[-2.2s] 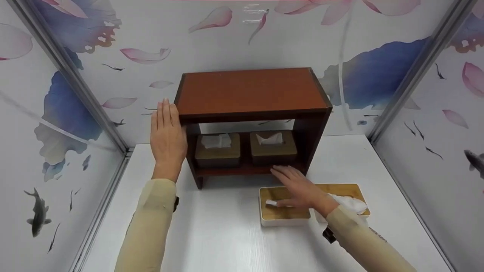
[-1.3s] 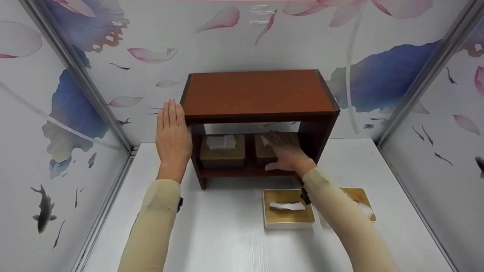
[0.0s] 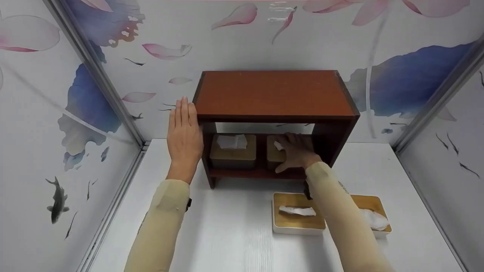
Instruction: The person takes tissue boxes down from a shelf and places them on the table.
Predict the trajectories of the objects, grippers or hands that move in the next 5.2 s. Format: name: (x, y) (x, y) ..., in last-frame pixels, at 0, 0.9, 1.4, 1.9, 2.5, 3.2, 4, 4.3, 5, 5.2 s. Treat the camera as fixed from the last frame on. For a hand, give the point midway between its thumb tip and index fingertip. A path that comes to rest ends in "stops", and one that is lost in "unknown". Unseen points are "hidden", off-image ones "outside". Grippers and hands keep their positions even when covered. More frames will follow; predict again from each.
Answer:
dark tissue box with wooden lid: (290, 151) (289, 156) (286, 163) (280, 174) (269, 189) (249, 203) (243, 209) stops
right hand: (278, 154) (277, 157) (275, 163) (270, 176) (258, 190) (238, 205) (233, 209) stops

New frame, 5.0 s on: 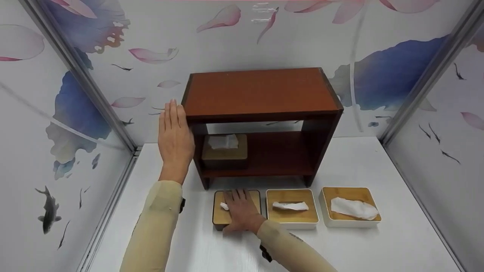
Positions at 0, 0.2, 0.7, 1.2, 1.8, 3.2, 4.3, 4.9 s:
dark tissue box with wooden lid: (225, 150) (225, 150) (225, 150) (225, 150) (225, 150) (225, 150) (226, 150) (226, 161)
right hand: (228, 211) (228, 212) (238, 203) (268, 183) (307, 151) (324, 113) stops

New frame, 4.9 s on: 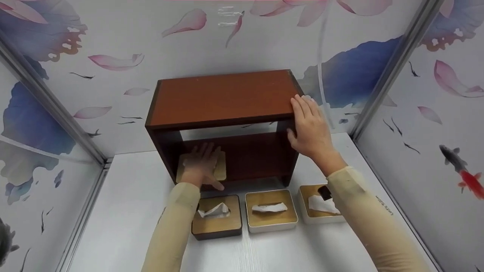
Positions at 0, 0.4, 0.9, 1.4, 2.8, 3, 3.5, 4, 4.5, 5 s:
dark tissue box with wooden lid: (201, 168) (201, 168) (202, 171) (202, 176) (186, 199) (177, 201) (162, 208) (154, 214) (156, 221) (153, 222)
left hand: (227, 167) (226, 169) (227, 172) (227, 176) (215, 200) (208, 202) (192, 207) (184, 211) (184, 219) (179, 222)

